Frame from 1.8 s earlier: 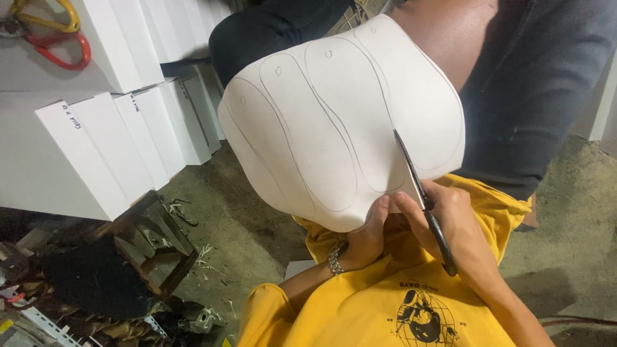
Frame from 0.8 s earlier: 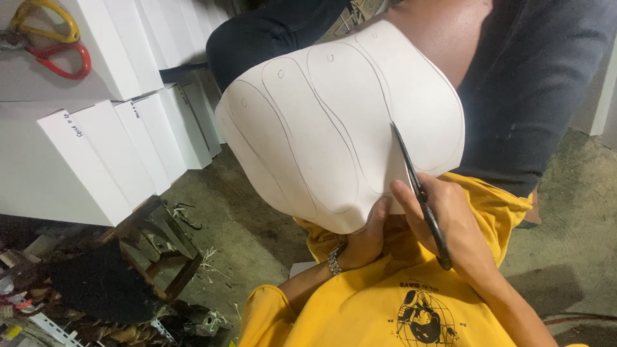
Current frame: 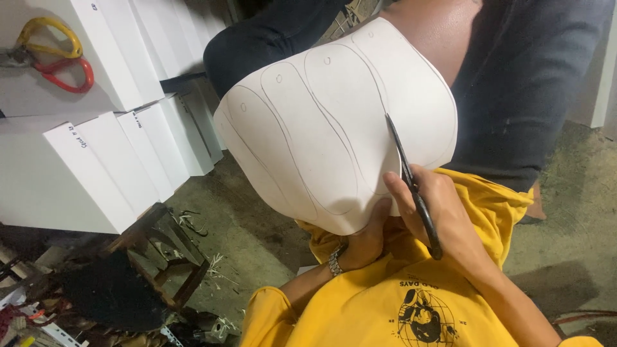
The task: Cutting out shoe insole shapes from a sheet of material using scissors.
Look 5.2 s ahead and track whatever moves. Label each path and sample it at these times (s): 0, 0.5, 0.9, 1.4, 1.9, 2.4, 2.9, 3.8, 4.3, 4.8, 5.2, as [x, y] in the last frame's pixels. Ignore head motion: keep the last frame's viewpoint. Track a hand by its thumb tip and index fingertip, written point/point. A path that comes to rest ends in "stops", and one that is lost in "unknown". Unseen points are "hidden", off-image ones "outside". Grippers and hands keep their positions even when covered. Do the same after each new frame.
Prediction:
black scissors: [413, 185] [414, 180] [412, 175] [407, 168] [410, 164] [417, 158] [437, 153] [459, 164] [474, 159] [486, 162] [490, 157]
large white sheet with traced insole outlines: [330, 134] [330, 134] [330, 133] [328, 131] [330, 126] [335, 120] [349, 122] [360, 135] [363, 140] [372, 145] [374, 147]
left hand: [404, 197]/[384, 177] [405, 201]/[382, 179] [400, 197]/[378, 177] [401, 204]/[392, 186] [401, 203]/[401, 194] [410, 211]/[396, 201] [392, 305]/[404, 276] [395, 93]/[396, 65] [412, 107]/[425, 66] [423, 121]/[418, 100] [425, 122]/[437, 90]
right hand: [395, 173]/[403, 200] [392, 165]/[400, 194] [395, 158]/[395, 185] [387, 153]/[390, 178] [387, 147]/[394, 170] [391, 145]/[404, 165] [405, 148]/[448, 162] [423, 168]/[456, 155] [436, 163]/[476, 159] [439, 166]/[489, 163] [443, 168]/[485, 161]

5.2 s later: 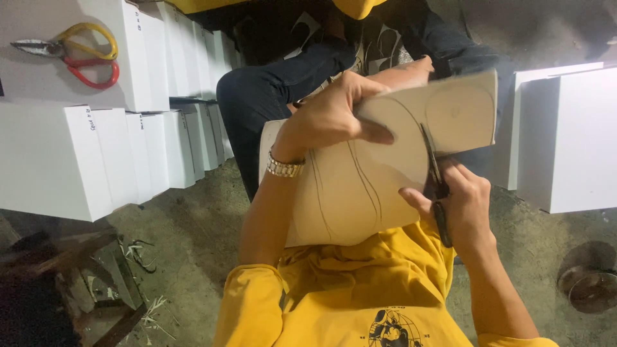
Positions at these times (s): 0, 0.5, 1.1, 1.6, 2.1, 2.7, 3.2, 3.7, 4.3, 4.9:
black scissors: [437, 183] [436, 177] [434, 171] [433, 166] [505, 160] [425, 176] [400, 208] [392, 209] [395, 208] [399, 205]
large white sheet with traced insole outlines: [352, 172] [353, 183] [353, 190] [349, 178] stops
white insole piece: hidden [459, 114] [457, 111] [482, 112] [477, 36] [303, 106] [310, 108] [308, 109] [314, 113] [331, 116]
left hand: [394, 137]/[402, 118] [399, 154]/[413, 125] [406, 159]/[419, 129] [480, 104]/[454, 86] [390, 120]/[374, 107] [358, 150]/[349, 134] [351, 158]/[340, 127] [352, 158]/[345, 140] [368, 172]/[337, 142] [372, 176]/[341, 141]
right hand: [404, 189]/[433, 188] [398, 187]/[432, 179] [397, 180]/[428, 174] [393, 178]/[432, 164] [503, 170]/[456, 150] [409, 188]/[396, 177] [383, 212]/[383, 204] [363, 213]/[386, 217] [367, 218]/[387, 212] [368, 215]/[395, 214]

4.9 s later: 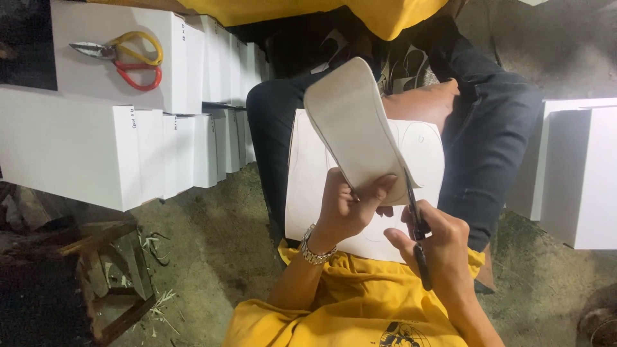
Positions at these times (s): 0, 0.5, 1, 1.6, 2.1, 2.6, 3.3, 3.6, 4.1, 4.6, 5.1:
white insole piece: [357, 131] [365, 141] [377, 144] [355, 129] [355, 128] [356, 130] [359, 134] [360, 140] [376, 132] [352, 127] [355, 133]
thin white offcut strip: [415, 182] [418, 183] [416, 185] [412, 184] [413, 184] [414, 182] [412, 174] [413, 173] [421, 170] [431, 172] [428, 170]
left hand: [392, 192]/[364, 156] [397, 201]/[393, 166] [374, 175]/[372, 163] [377, 176]/[366, 172] [381, 183]/[363, 186] [384, 183]/[369, 191] [386, 185]/[375, 188] [386, 187]/[378, 191] [350, 161]/[362, 137] [388, 163]/[364, 141] [390, 173]/[352, 145]
right hand: [385, 230]/[412, 232] [386, 233]/[421, 234] [388, 231]/[422, 241] [380, 235]/[429, 244] [381, 235]/[423, 242] [386, 233]/[425, 238] [381, 230]/[423, 235] [383, 226]/[420, 235] [384, 232]/[428, 238] [386, 231]/[435, 240] [384, 233]/[430, 238]

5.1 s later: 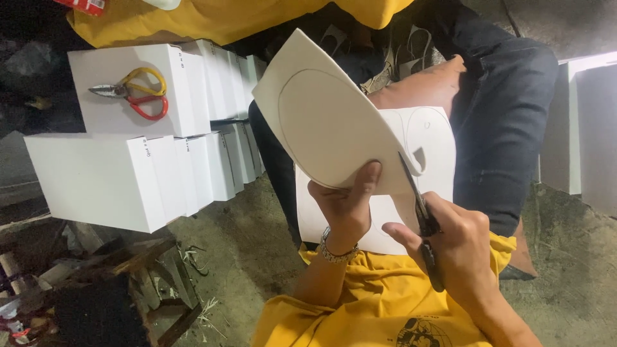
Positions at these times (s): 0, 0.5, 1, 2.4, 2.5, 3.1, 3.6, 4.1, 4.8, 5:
black scissors: [424, 218] [425, 218] [431, 218] [442, 212] [441, 210] [441, 206] [467, 206] [435, 212] [428, 228] [427, 227]
white insole piece: [339, 135] [347, 139] [352, 142] [367, 139] [365, 144] [383, 153] [407, 174] [359, 187] [355, 180] [354, 180]
thin white offcut strip: [418, 162] [421, 156] [418, 150] hidden hidden hidden [454, 102] [428, 112] stops
left hand: [378, 170]/[340, 147] [385, 178]/[340, 166] [391, 186]/[340, 165] [392, 184]/[376, 150] [390, 184]/[375, 152] [408, 191]/[386, 151] [415, 214]/[415, 203] [371, 196]/[356, 170] [370, 194]/[352, 168] [368, 193]/[352, 167]
right hand: [384, 231]/[434, 231] [387, 226]/[435, 233] [392, 225]/[438, 233] [410, 222]/[435, 220] [410, 225]/[426, 216] [409, 216]/[446, 227] [421, 197]/[425, 198] [419, 219]/[408, 193] [392, 240]/[416, 229] [391, 240]/[419, 235]

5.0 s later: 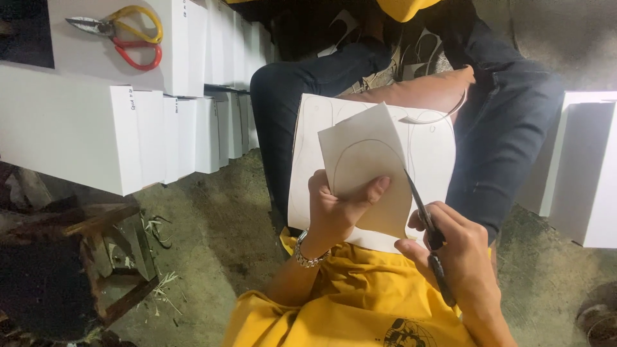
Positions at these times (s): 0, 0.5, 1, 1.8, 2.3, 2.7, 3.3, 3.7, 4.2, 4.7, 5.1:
black scissors: [431, 229] [429, 229] [432, 225] [433, 230] [436, 228] [440, 229] [445, 226] [446, 227] [457, 229] [463, 232] [470, 226]
white insole piece: [368, 172] [369, 170] [373, 176] [378, 192] [381, 196] [382, 199] [384, 204] [388, 210] [382, 220] [374, 226] [386, 213]
left hand: [386, 188]/[365, 158] [381, 187]/[370, 152] [392, 193]/[374, 155] [388, 203]/[384, 171] [391, 208]/[391, 177] [394, 202]/[394, 179] [390, 205]/[397, 179] [398, 215]/[406, 194] [403, 221]/[415, 211] [399, 225]/[414, 214] [346, 193]/[376, 202]
right hand: [395, 238]/[419, 236] [394, 239]/[420, 236] [396, 238]/[422, 233] [398, 250]/[435, 238] [403, 259]/[425, 227] [402, 250]/[430, 234] [410, 256]/[454, 242] [412, 258]/[458, 244] [417, 258]/[467, 229] [428, 264]/[470, 226] [433, 251]/[466, 214]

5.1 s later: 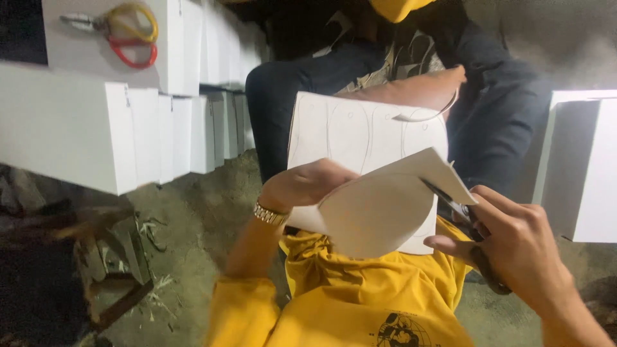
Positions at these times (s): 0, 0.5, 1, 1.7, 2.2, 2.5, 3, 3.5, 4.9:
black scissors: [463, 218] [434, 213] [431, 214] [442, 218] [442, 216] stops
white insole piece: [381, 206] [362, 179] [347, 187] [351, 170] [338, 170] [336, 161] [336, 161] [352, 168] [332, 150]
left hand: [341, 186]/[370, 196] [390, 199]/[386, 192] [398, 186]/[394, 216] [394, 190]/[380, 153] [395, 195]/[398, 177] [397, 197]/[405, 183] [397, 200]/[404, 185] [368, 202]/[341, 146] [386, 190]/[356, 137]
right hand: [428, 243]/[459, 207] [395, 231]/[422, 209] [398, 243]/[417, 209] [402, 239]/[437, 222] [403, 249]/[427, 208] [405, 254]/[434, 208] [407, 247]/[448, 218] [405, 239]/[456, 224] [409, 247]/[456, 226]

